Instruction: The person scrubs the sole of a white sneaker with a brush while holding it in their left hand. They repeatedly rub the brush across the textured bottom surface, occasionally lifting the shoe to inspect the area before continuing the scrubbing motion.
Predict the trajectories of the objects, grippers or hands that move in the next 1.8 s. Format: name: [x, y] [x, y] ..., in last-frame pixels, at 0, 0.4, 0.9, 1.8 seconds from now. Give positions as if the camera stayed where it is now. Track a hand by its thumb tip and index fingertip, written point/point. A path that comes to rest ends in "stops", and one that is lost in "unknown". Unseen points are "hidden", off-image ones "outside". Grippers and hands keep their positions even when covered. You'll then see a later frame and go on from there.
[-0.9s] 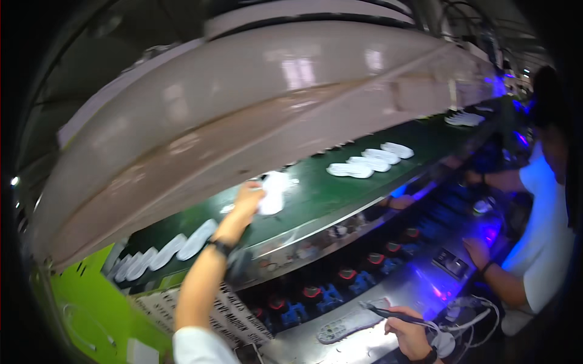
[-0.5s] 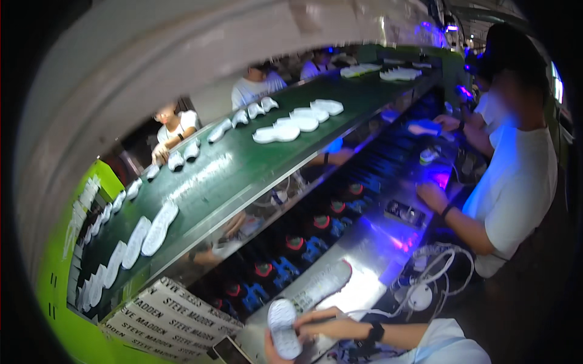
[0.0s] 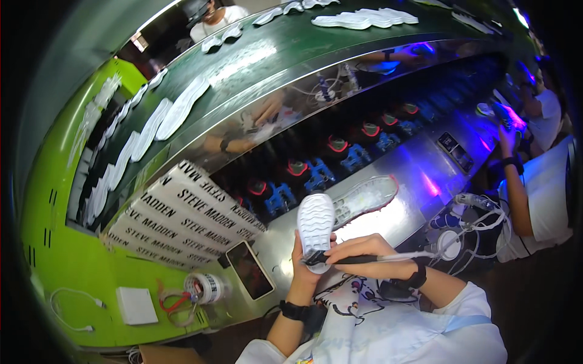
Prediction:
white sneaker sole: [315, 231] [327, 257] [321, 222] [351, 237]
black brush with white tube: [339, 259] [349, 266] [346, 249] [371, 262]
left hand: [293, 232]/[320, 223] [346, 237]/[352, 247] [309, 226]/[327, 207] [353, 223]/[359, 229]
right hand: [344, 267]/[333, 260] [358, 271]/[345, 269] [341, 255]/[336, 244] [372, 265]/[366, 264]

